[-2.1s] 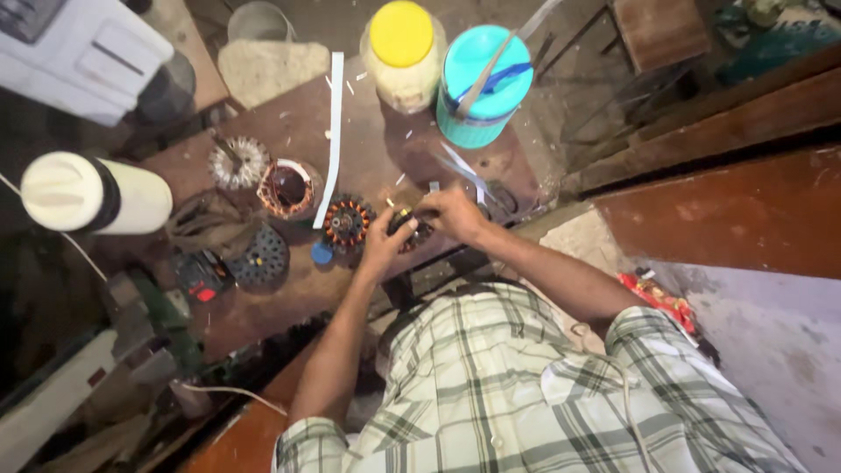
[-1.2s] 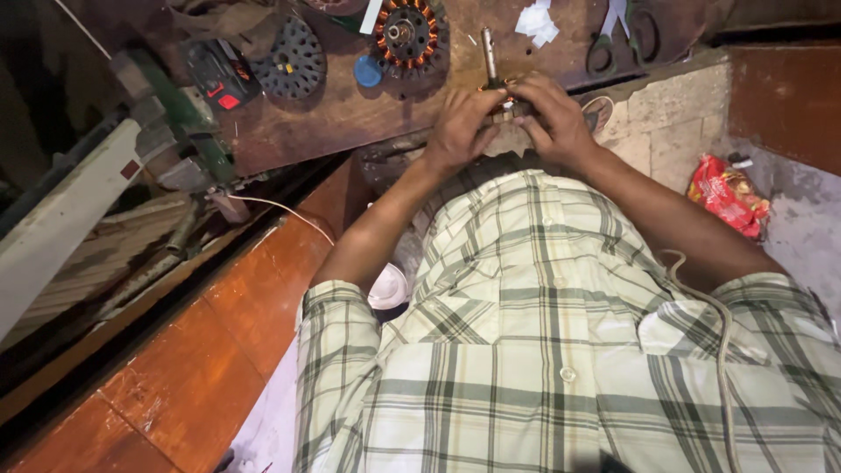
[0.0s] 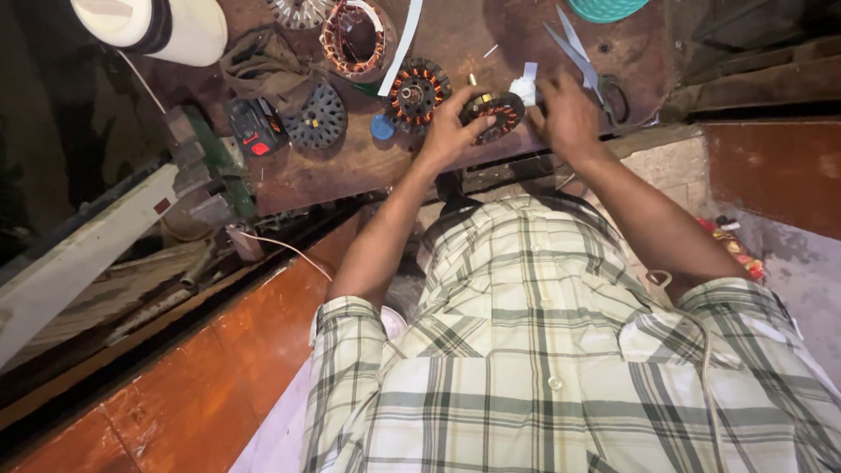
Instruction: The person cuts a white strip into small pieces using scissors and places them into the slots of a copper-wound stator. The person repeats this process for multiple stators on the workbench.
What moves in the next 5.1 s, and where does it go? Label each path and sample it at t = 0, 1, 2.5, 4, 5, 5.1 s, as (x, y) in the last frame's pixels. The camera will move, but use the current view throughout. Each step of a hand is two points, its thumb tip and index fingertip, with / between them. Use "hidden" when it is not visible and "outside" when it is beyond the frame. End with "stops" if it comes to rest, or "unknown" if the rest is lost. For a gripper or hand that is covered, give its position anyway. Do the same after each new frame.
copper-wound stator with shaft: (493, 116) (499, 108) (499, 108) (488, 119) (499, 145) (500, 143)
small white paper piece: hidden (524, 83) (514, 78) (497, 107) hidden hidden
left hand: (489, 120)/(485, 93) (506, 92)/(500, 68) (509, 86)/(509, 79) (492, 112)/(489, 96) (497, 154)/(502, 127) (496, 156)/(500, 129)
right hand: (530, 106)/(536, 83) (545, 81)/(542, 76) (519, 83)/(517, 71) (512, 114)/(507, 102) (516, 149)/(517, 118) (518, 149)/(518, 121)

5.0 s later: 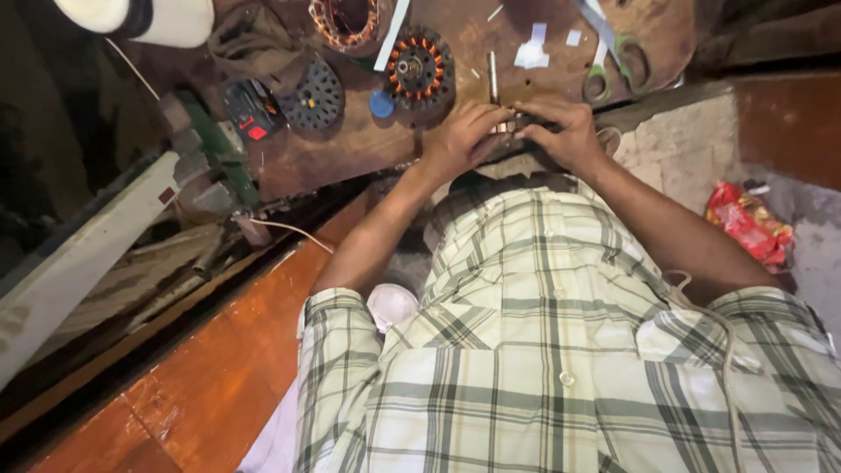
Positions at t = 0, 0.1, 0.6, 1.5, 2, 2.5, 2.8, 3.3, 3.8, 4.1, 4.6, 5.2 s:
copper-wound stator with shaft: (503, 127) (505, 125) (495, 100) (495, 99) (495, 99) (493, 94) (490, 93) (491, 96) (490, 95) (492, 98) (494, 100) (508, 127)
small white paper piece: hidden hidden hidden (511, 80) (511, 80) (510, 85) (503, 84) (499, 88) (495, 86) (500, 87) hidden hidden
left hand: (502, 137)/(507, 108) (501, 139)/(505, 110) (496, 100)/(494, 70) (507, 83)/(509, 80) (506, 83)/(506, 74) (500, 97)/(492, 71) (497, 98)/(494, 73) (499, 99)/(495, 75) (497, 95)/(493, 78) (500, 97)/(497, 76) (499, 113)/(499, 88) (512, 153)/(503, 124)
right hand: (522, 131)/(523, 98) (524, 132)/(524, 101) (508, 101)/(516, 91) (520, 82)/(514, 76) (519, 87)/(514, 68) (521, 92)/(520, 82) (515, 96)/(507, 86) (515, 93)/(509, 83) (514, 98)/(503, 85) (512, 90)/(511, 78) (516, 103)/(523, 74) (531, 142)/(525, 116)

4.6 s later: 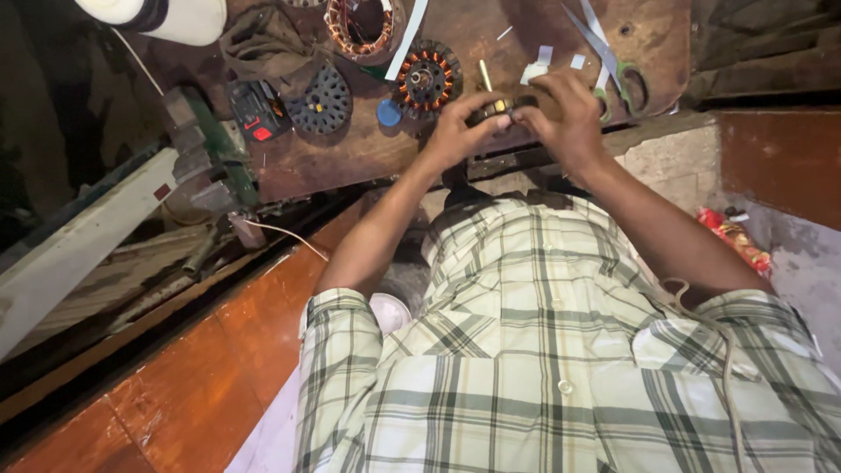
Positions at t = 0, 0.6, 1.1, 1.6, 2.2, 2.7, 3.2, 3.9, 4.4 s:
copper-wound stator with shaft: (499, 112) (512, 138) (505, 124) (499, 108) (496, 108) (497, 109) (505, 97) (506, 105) (506, 105)
small white paper piece: hidden hidden hidden hidden hidden (555, 123) (566, 91) (544, 64) (539, 56)
small pile of white paper pieces: (534, 74) (534, 74) (534, 74) (534, 74) (548, 101) (554, 107) stops
left hand: (504, 124)/(504, 99) (514, 164)/(507, 136) (508, 135)/(507, 106) (495, 115)/(489, 89) (495, 113)/(489, 88) (494, 112)/(488, 88) (504, 99)/(496, 64) (535, 67)/(532, 42) (529, 55)/(531, 42)
right hand: (521, 115)/(529, 87) (533, 154)/(529, 128) (531, 121)/(528, 100) (552, 99)/(554, 81) (543, 125)/(548, 99) (553, 150)/(550, 129) (574, 101)/(574, 89) (555, 61)/(553, 56) (557, 59)/(554, 47)

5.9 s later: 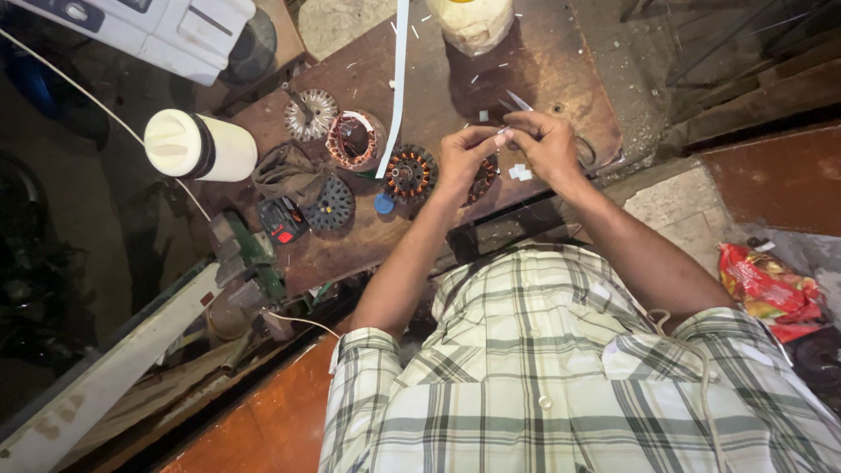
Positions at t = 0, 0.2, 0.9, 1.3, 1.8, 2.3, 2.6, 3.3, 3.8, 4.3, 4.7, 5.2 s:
green-handled scissors: (545, 126) (545, 126) (555, 129) (507, 167) (524, 137) (553, 120) stops
small white paper piece: (502, 134) (503, 137) (489, 136) (489, 141) (488, 137) (493, 142) (494, 146) (492, 145) (530, 140) (477, 182) (470, 175) (476, 172)
left hand: (501, 138)/(501, 133) (502, 142)/(503, 135) (488, 139)/(490, 129) (486, 142)/(487, 132) (487, 142)/(486, 132) (491, 146)/(492, 140) (492, 149)/(494, 142) (490, 146)/(491, 142) (473, 181)/(460, 160) (477, 183)/(470, 161) stops
right hand: (509, 132)/(507, 118) (506, 132)/(504, 122) (553, 164)/(556, 124) (503, 211)/(507, 145) (533, 177)/(533, 133) (503, 140)/(498, 137) (501, 144)/(498, 140) (499, 153)/(491, 136) (531, 136)/(531, 131) (488, 181)/(484, 175) (483, 175)/(476, 170) (486, 171)/(480, 164)

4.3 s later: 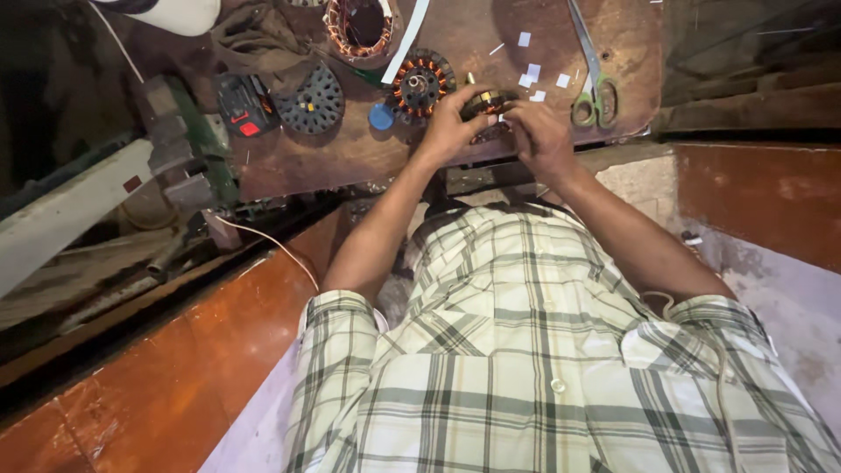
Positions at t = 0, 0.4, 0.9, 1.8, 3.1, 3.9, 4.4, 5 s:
copper-wound stator with shaft: (490, 113) (488, 106) (491, 111) (502, 135) (493, 106) (485, 111) (489, 115) (513, 145)
small white paper piece: hidden hidden hidden hidden (522, 90) (495, 103) (499, 106) hidden
left hand: (491, 118)/(490, 90) (494, 112)/(495, 87) (497, 115)/(494, 94) (500, 147)/(500, 120) (492, 110)/(489, 85) (494, 108)/(489, 94) (498, 111)/(494, 95) (508, 169)/(505, 141)
right hand: (512, 120)/(511, 112) (509, 112)/(503, 104) (512, 107)/(509, 98) (519, 140)/(519, 110) (535, 98)/(535, 86) (513, 105)/(506, 96) (513, 110)/(504, 97) (534, 159)/(527, 135)

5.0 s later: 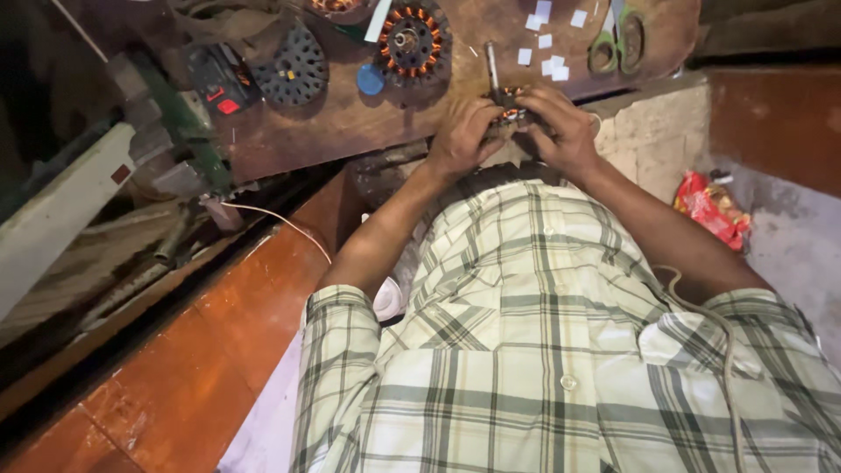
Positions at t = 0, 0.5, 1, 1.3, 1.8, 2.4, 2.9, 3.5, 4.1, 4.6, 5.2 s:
copper-wound stator with shaft: (507, 112) (498, 82) (548, 137) (508, 106) (484, 75) (476, 82) (477, 76) (468, 70) (485, 67) (481, 73) (492, 87)
left hand: (504, 137)/(499, 106) (505, 93)/(496, 39) (550, 163)/(555, 112) (507, 101)/(505, 64) (485, 75)/(475, 47) (481, 84)/(471, 63) (487, 76)/(484, 50) (486, 70)/(483, 45) (489, 69)/(490, 47) (487, 72)/(480, 57) (490, 94)/(491, 75)
right hand: (532, 124)/(523, 97) (521, 86)/(519, 55) (578, 145)/(593, 90) (586, 66)/(594, 35) (538, 62)/(537, 44) (528, 62)/(527, 47) (510, 81)/(507, 65) (509, 82)/(499, 69) (514, 75)/(512, 60) (511, 78)/(499, 64) (507, 89)/(506, 55)

